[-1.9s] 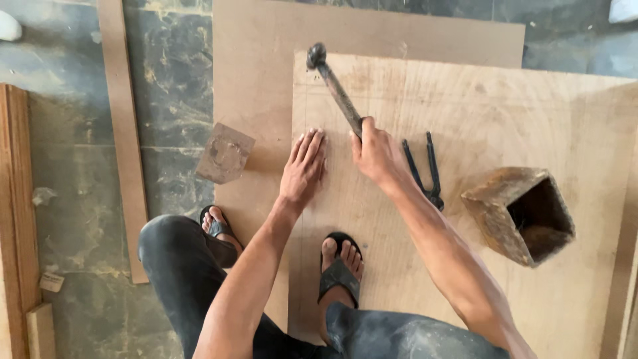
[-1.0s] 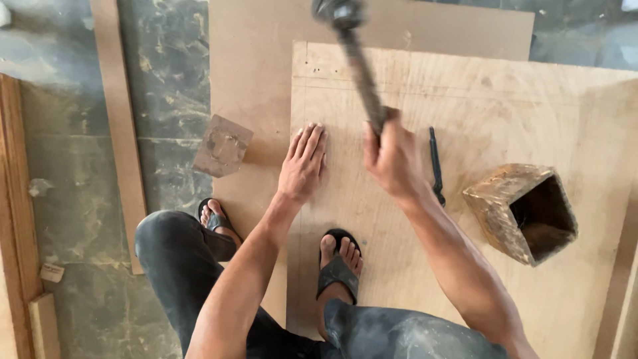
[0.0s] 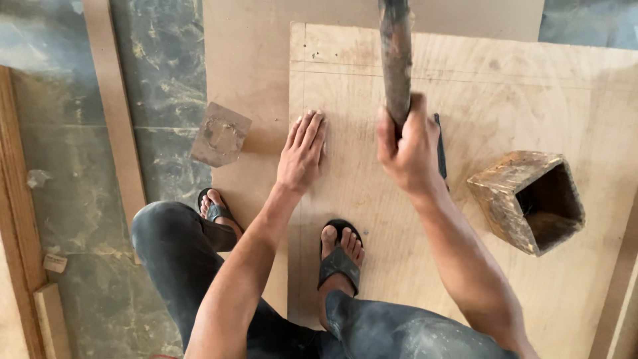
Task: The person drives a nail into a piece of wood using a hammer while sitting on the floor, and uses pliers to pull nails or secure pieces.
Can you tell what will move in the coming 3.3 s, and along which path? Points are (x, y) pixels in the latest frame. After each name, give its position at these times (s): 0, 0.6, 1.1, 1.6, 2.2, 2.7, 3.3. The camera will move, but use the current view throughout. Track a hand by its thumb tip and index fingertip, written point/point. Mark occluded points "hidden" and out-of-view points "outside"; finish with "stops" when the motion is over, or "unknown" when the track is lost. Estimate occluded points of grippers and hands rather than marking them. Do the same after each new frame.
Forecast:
ball-peen hammer: (396, 55) (391, 206) stops
black iron pincers: (441, 155) (430, 162) (354, 43) (298, 16) outside outside (346, 56)
left hand: (321, 143)/(322, 117) (317, 144)/(315, 121) (341, 135)/(327, 102) (289, 31)/(296, 30) (281, 50)/(285, 50) (294, 39)/(294, 39) (276, 30)/(280, 30)
right hand: (382, 114)/(393, 108) (416, 149)/(444, 119) (375, 46)/outside outside/(301, 1) outside outside (371, 53)/outside

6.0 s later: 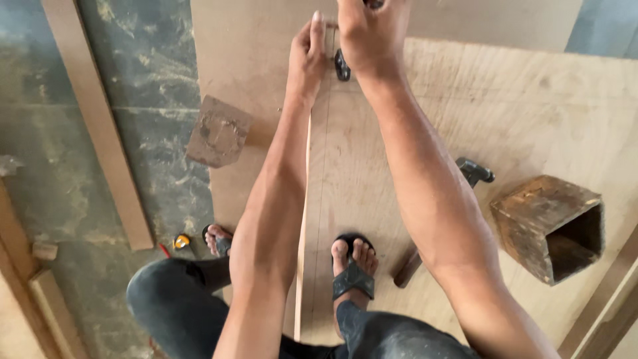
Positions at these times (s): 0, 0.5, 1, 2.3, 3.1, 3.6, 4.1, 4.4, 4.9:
ball-peen hammer: (424, 249) (424, 249) (424, 249) (424, 249) (424, 249) (424, 249) (424, 249) (447, 219) (452, 189)
black iron pincers: (344, 60) hidden hidden (527, 181) stops
small steel nail: hidden hidden hidden hidden hidden (617, 265) (485, 169) (373, 87) (380, 76)
left hand: (317, 19)/(337, 31) (317, 17)/(336, 28) (352, 68)/(319, 16) (467, 232)/(472, 220) (398, 143)/(406, 122) (439, 185)/(447, 167) (419, 179)/(423, 171) (346, 77)/(348, 67) (350, 66)/(350, 60)

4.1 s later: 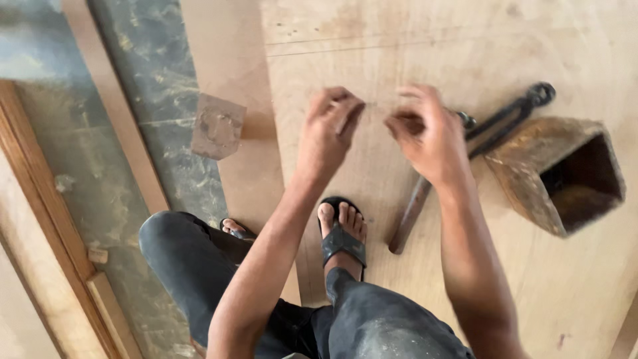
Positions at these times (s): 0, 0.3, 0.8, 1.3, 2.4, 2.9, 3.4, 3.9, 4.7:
ball-peen hammer: (419, 199) (425, 169) (405, 125) (357, 24) (337, 35) (339, 16) (348, 14) (395, 7) (324, 13)
small steel nail: (401, 78) (276, 16) (280, 6) (285, 14) (282, 14) (285, 18) (285, 29) stops
left hand: (359, 111)/(358, 101) (284, 31)/(283, 19) (285, 20)/(283, 13) (290, 29)/(286, 21) (288, 26)/(285, 22) (291, 33)/(289, 26) (321, 118)/(324, 95) (318, 130)/(323, 100) (321, 134)/(328, 108)
right hand: (389, 123)/(404, 93) (408, 176)/(452, 149) (389, 137)/(407, 101) (370, 71)/(383, 60) (353, 72)/(369, 61) (358, 68)/(374, 59) (363, 81)/(372, 77) (384, 80)/(395, 75) (347, 86)/(361, 72)

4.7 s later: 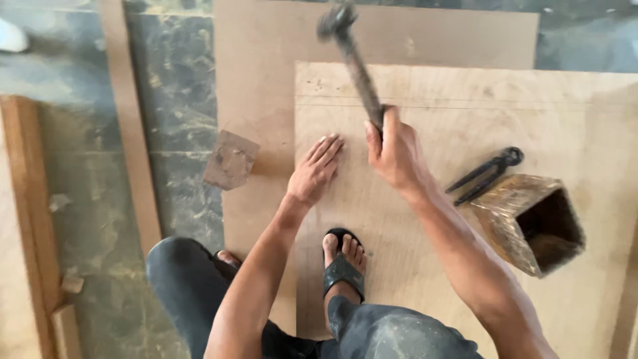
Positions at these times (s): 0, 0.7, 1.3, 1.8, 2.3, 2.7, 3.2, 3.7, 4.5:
ball-peen hammer: (359, 75) (347, 98) (379, 80) (416, 87) (376, 93) (390, 98) (358, 104) (360, 94) (344, 99)
right hand: (370, 129)/(381, 120) (359, 134)/(372, 128) (378, 134)/(382, 133) (394, 142)/(405, 137) (365, 139)/(369, 143) (371, 139)/(374, 154) (369, 134)/(378, 132) (372, 134)/(380, 124) (357, 133)/(366, 124)

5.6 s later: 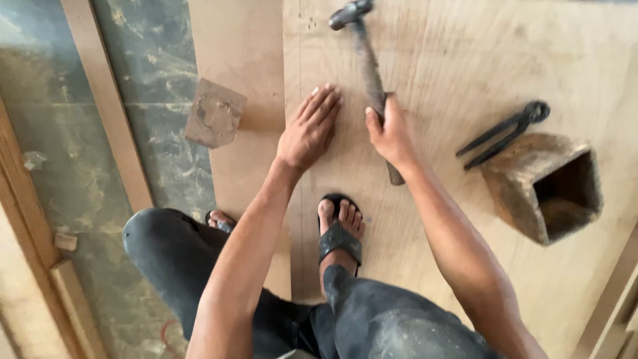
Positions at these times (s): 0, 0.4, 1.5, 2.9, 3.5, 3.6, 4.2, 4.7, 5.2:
ball-peen hammer: (373, 80) (433, 179) (551, 190) (549, 194) (606, 178) (631, 150) (636, 114) (636, 115) outside
left hand: (329, 123)/(339, 99) (392, 121)/(395, 113) (599, 98)/(598, 96) (564, 230)/(563, 235) outside outside outside outside outside
right hand: (367, 111)/(378, 107) (409, 197)/(412, 200) (563, 201)/(534, 196) (574, 201)/(542, 197) (614, 166)/(582, 177) (631, 147)/(602, 155) (633, 110)/(611, 110) (636, 109)/(613, 110) outside

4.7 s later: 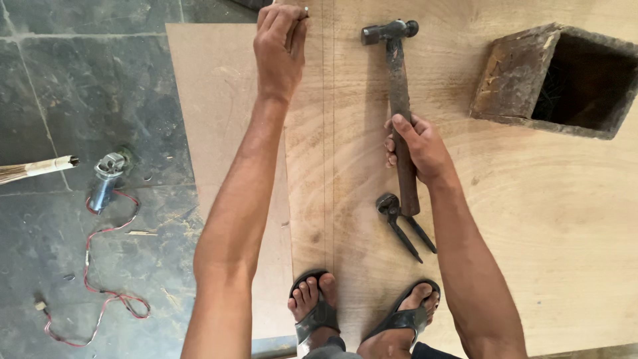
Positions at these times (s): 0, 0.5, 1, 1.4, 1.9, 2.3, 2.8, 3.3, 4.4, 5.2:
ball-peen hammer: (400, 102) (391, 86) (379, 66) (377, 66) (407, 65) (409, 68) (433, 76) (406, 78) (366, 38) (354, 40)
small steel nail: (305, 12) (309, 12) (309, 25) (310, 28) (309, 24) (308, 24) hidden hidden hidden hidden
left hand: (308, 19)/(307, 14) (307, 21)/(305, 15) (311, 29)/(308, 19) (310, 31)/(306, 22) (309, 30)/(306, 22) (307, 29)/(304, 21) (310, 77)/(309, 65) (334, 148)/(338, 124) stops
right hand: (395, 116)/(389, 127) (383, 125)/(389, 113) (385, 126)/(404, 103) (383, 132)/(401, 113) (388, 129)/(407, 119) (390, 136)/(413, 120) (397, 132)/(417, 115) (384, 131)/(401, 112) (387, 111)/(405, 101) (373, 101)/(390, 86)

